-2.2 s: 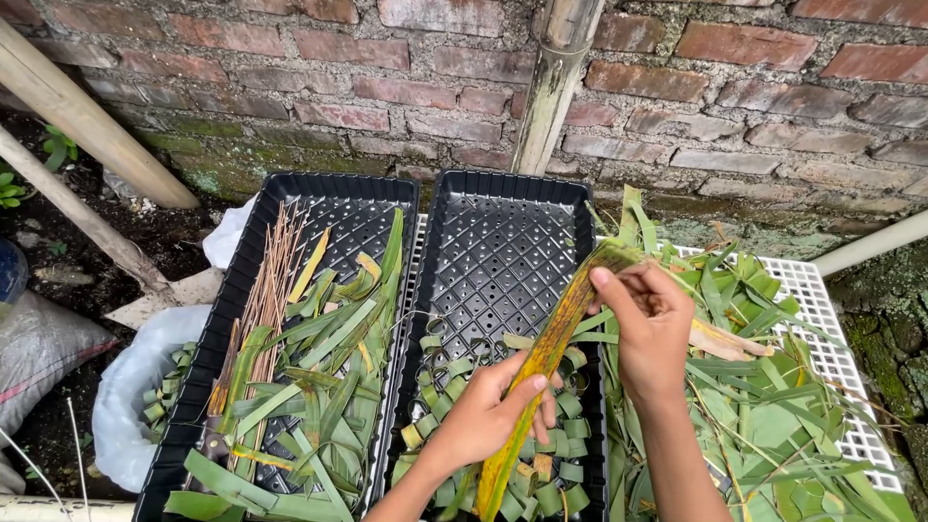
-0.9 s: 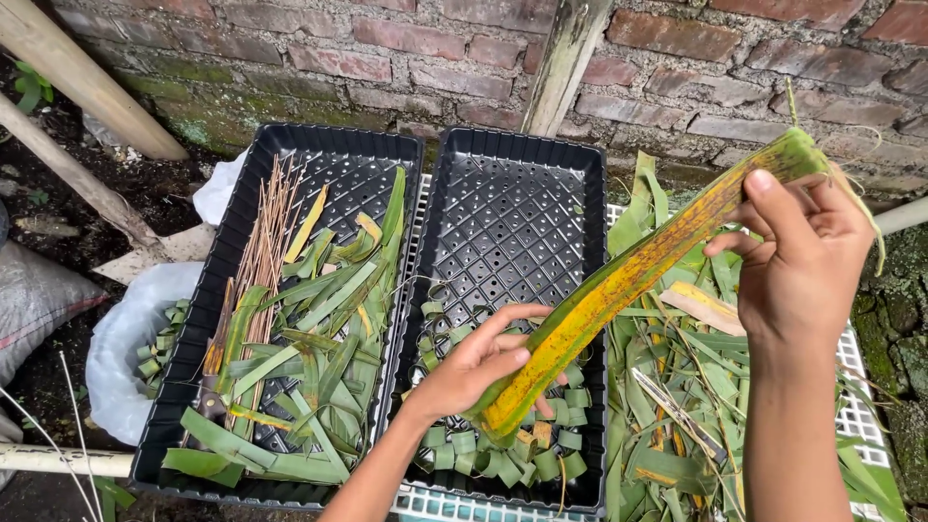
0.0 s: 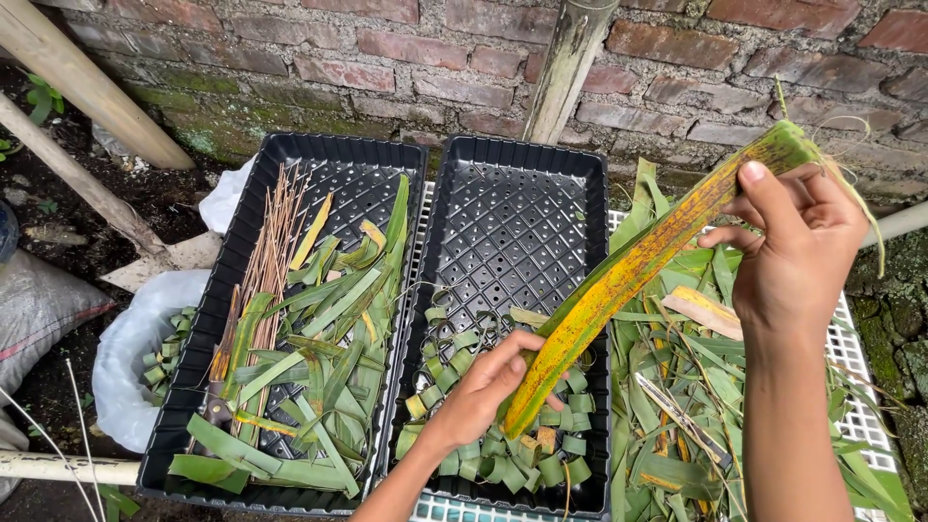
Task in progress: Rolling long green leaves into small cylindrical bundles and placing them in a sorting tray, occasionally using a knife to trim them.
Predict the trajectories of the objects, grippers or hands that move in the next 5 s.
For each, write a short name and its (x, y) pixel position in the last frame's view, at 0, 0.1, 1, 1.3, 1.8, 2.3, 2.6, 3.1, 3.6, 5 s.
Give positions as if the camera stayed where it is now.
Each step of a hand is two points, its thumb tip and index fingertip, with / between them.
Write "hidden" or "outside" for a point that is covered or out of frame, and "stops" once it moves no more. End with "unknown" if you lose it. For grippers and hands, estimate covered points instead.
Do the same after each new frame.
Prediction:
yellow-green leaf strips: (638, 268) (640, 269) (636, 262) (643, 259) (647, 261) (636, 265) (634, 259) (565, 312) (546, 356) (563, 367)
left hand: (527, 359)/(554, 360) (558, 395)/(556, 374) (538, 345)/(543, 298) (544, 355)/(561, 321) (531, 362)/(540, 332) (553, 383)/(568, 385) (548, 366)/(579, 366) (539, 357)/(563, 364) (544, 381)/(562, 356) (540, 410)/(565, 407)
right hand: (758, 168)/(769, 191) (760, 165)/(772, 190) (751, 156)/(759, 171) (759, 151)/(771, 169) (770, 150)/(779, 168) (754, 151)/(759, 155) (744, 157)/(747, 150) (622, 261)/(614, 245) (537, 385)/(540, 383) (588, 335)/(571, 316)

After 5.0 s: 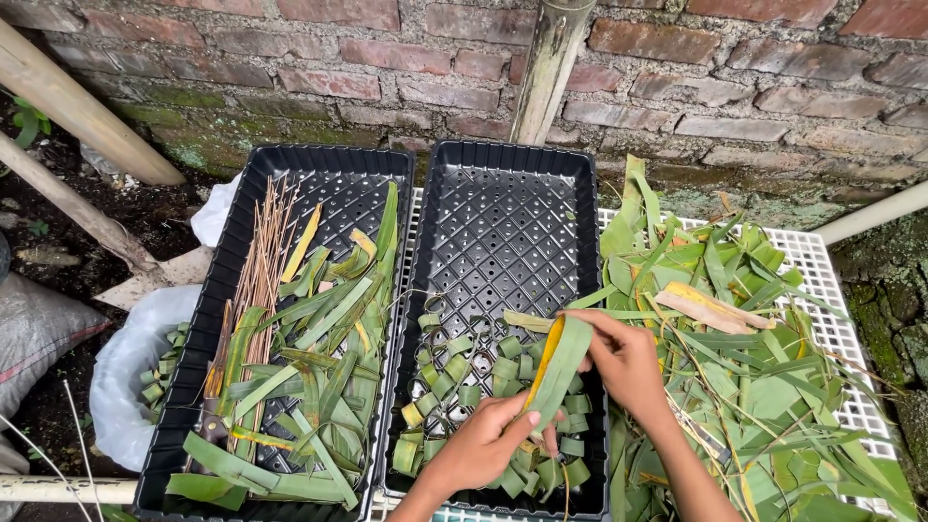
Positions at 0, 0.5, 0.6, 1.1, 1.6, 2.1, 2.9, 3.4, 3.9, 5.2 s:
yellow-green leaf strips: (557, 370) (554, 369) (551, 364) (556, 376) (572, 361) (576, 370) (554, 356) (561, 359) (540, 349) (529, 350)
knife with pale yellow handle: (693, 428) (693, 428) (693, 428) (693, 428) (693, 428) (706, 401) (754, 342) (714, 368) (700, 385) (645, 348)
left hand: (534, 414)/(560, 409) (531, 405)/(550, 416) (525, 395)/(545, 406) (539, 411)/(559, 413) (583, 377)/(583, 401) (586, 341)/(599, 372) (566, 333)/(574, 351) (570, 334)/(581, 355) (539, 320)/(550, 348) (532, 320)/(543, 346)
right hand: (581, 336)/(562, 318) (587, 327)/(574, 311) (600, 327)/(579, 306) (586, 329)/(574, 330) (590, 340)/(581, 346) (680, 429)/(679, 407) (705, 372)/(671, 355) (664, 400)/(649, 385) (657, 427)/(647, 392) (629, 407)/(610, 389)

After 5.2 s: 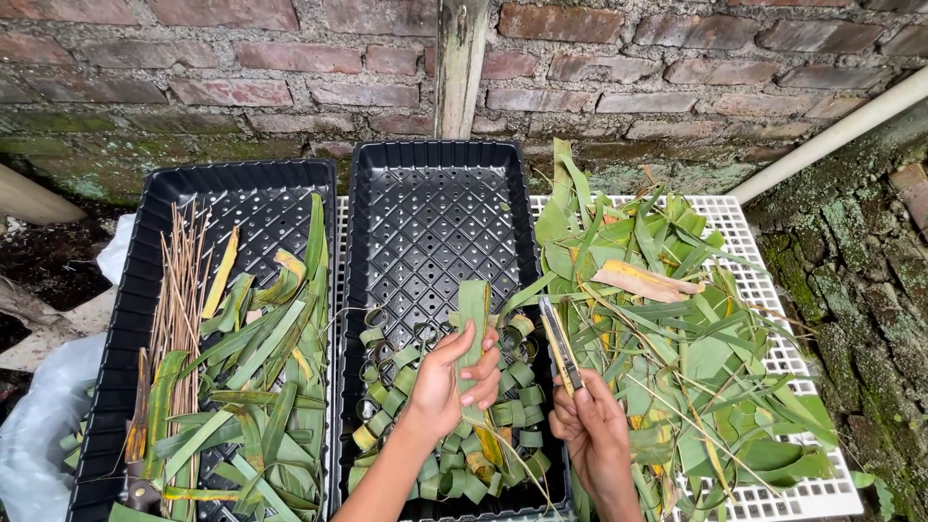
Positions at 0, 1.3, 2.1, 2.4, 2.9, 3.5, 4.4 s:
yellow-green leaf strips: (471, 352) (456, 355) (460, 354) (452, 356) (481, 360) (479, 360) (448, 330)
knife with pale yellow handle: (560, 348) (536, 372) (553, 354) (559, 346) (540, 348) (530, 363) (664, 330)
left hand: (470, 321)/(484, 346) (457, 326)/(473, 350) (462, 336)/(472, 366) (454, 339)/(464, 372) (487, 357)/(496, 387) (482, 358)/(489, 386) (449, 346)/(449, 380)
right hand: (576, 392)/(557, 377) (536, 406)/(523, 401) (567, 373)/(565, 355) (583, 367)/(585, 335) (559, 371)/(567, 356) (545, 384)/(553, 374) (659, 354)/(655, 363)

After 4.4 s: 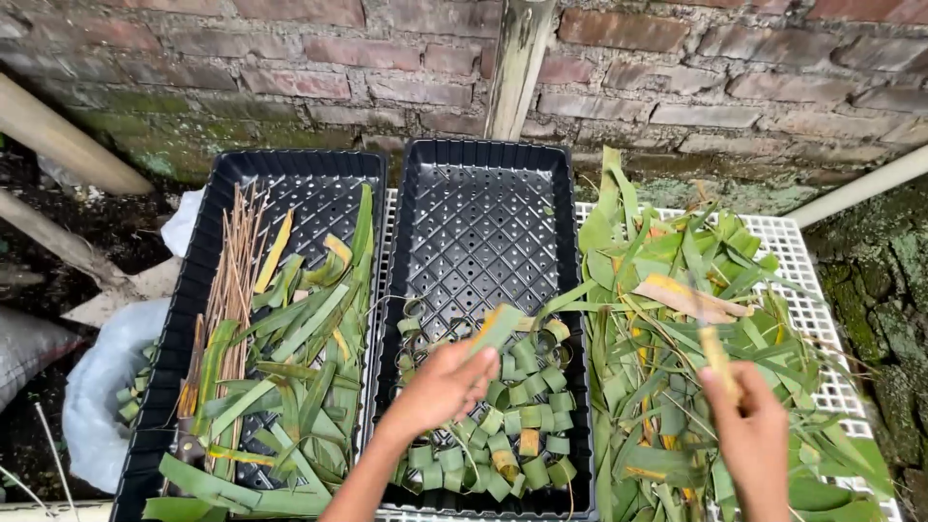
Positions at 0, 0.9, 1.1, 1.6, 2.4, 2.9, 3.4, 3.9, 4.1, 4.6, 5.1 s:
yellow-green leaf strips: (490, 334) (502, 339) (510, 340) (509, 339) (478, 350) (537, 338) (519, 312) (530, 324) (513, 349) (512, 403) (516, 407)
knife with pale yellow handle: (715, 352) (614, 394) (607, 387) (601, 384) (619, 341) (632, 343) (579, 364) (555, 417) (619, 375) (607, 372) (602, 370)
left hand: (490, 350)/(488, 383) (469, 369)/(478, 344) (470, 370)/(479, 346) (477, 349)/(482, 329) (505, 347)/(515, 332) (515, 358)/(542, 317) (522, 356)/(552, 324) (529, 346)/(534, 302) (519, 343)/(518, 293) (532, 370)/(544, 323) (534, 377)/(534, 347)
right hand: (707, 377)/(702, 386) (637, 415)/(642, 421) (628, 410)/(638, 421) (618, 399)/(646, 423) (624, 365)/(595, 359) (592, 374)/(589, 359) (572, 398)/(561, 401) (547, 416)/(519, 419) (620, 401)/(591, 400) (629, 391)/(628, 365) (628, 386)/(628, 359)

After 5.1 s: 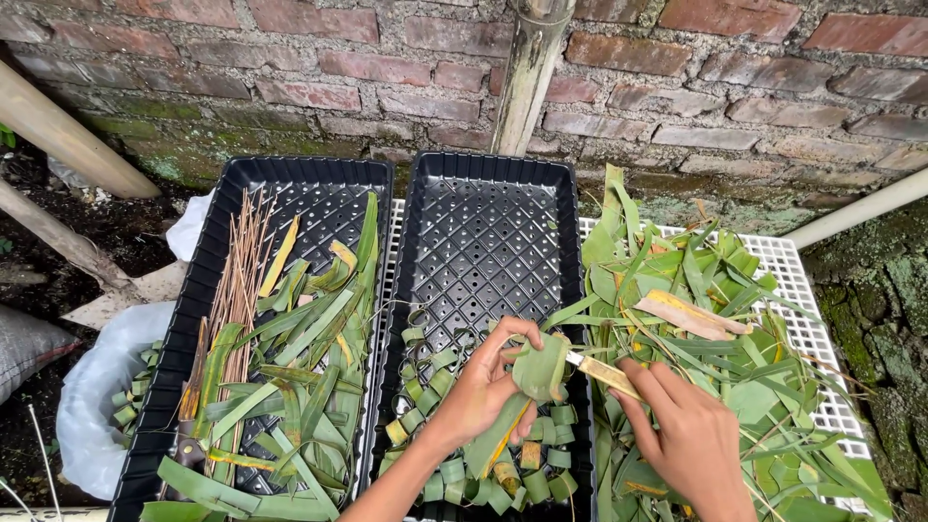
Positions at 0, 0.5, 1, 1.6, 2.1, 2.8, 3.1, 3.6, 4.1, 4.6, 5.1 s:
yellow-green leaf strips: (515, 406) (514, 405) (517, 377) (467, 405) (556, 385) (640, 428) (676, 440) (649, 400) (650, 410) (608, 381) (587, 384)
knife with pale yellow handle: (600, 373) (600, 376) (588, 371) (848, 366) (630, 382) (709, 406) (754, 425) (840, 448) (721, 381) (793, 389) (686, 372)
left hand: (534, 377)/(534, 347) (542, 365)/(533, 346) (536, 363)/(511, 301) (484, 397)/(483, 348) (558, 385)/(561, 359) (643, 451)/(669, 387) (661, 457)/(715, 392) (662, 408)/(681, 350) (623, 424)/(683, 350) (598, 403)/(626, 322) (600, 400)/(623, 321)
right hand: (625, 390)/(626, 363) (627, 393)/(628, 365) (595, 384)/(617, 390) (846, 384)/(841, 414) (590, 399)/(600, 370) (667, 422)/(672, 420) (707, 437)/(713, 427) (781, 435)/(811, 435) (671, 391)/(664, 382) (756, 385)/(784, 385) (636, 397)/(630, 372)

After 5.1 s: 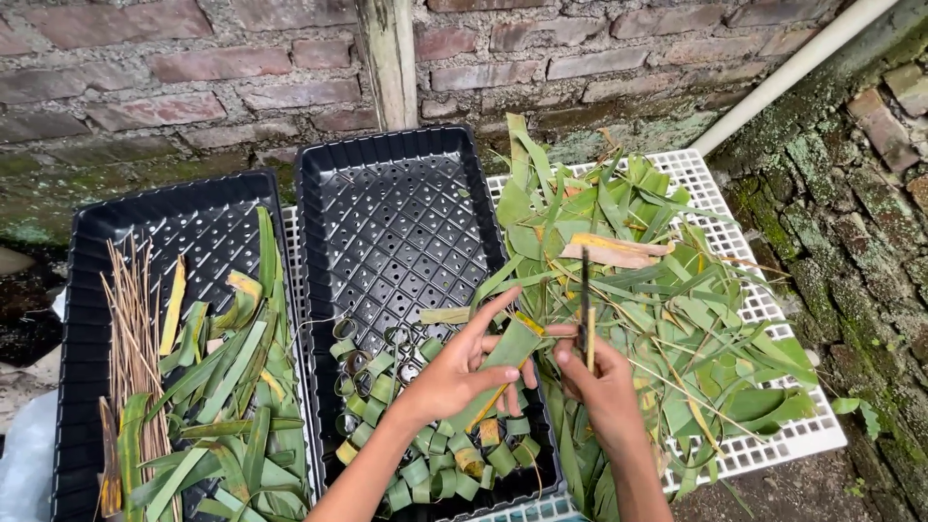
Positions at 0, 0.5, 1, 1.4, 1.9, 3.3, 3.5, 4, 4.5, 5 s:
yellow-green leaf strips: (500, 362) (490, 360) (431, 325) (395, 316) (422, 336) (275, 448) (233, 475) (223, 486) (211, 483) (211, 483)
knife with pale yellow handle: (589, 326) (582, 348) (691, 371) (674, 359) (599, 332) (512, 367) stops
short dark green leaf piece: hidden hidden hidden hidden hidden hidden hidden hidden outside (357, 428)
left hand: (515, 375)/(523, 289) (504, 342)/(512, 318) (419, 298)/(425, 288) (372, 298)/(379, 283) (410, 323)/(406, 305) (223, 463)/(221, 457) (165, 491)/(164, 480) outside outside (353, 458)/(354, 414)
right hand: (558, 356)/(550, 332) (557, 361)/(558, 369) (656, 378)/(652, 383) (662, 361)/(710, 352) (586, 361)/(614, 341) (293, 480)/(296, 481) (252, 505)/(262, 506) (230, 490)/(241, 483) (202, 476)/outside (365, 391)/(364, 371)

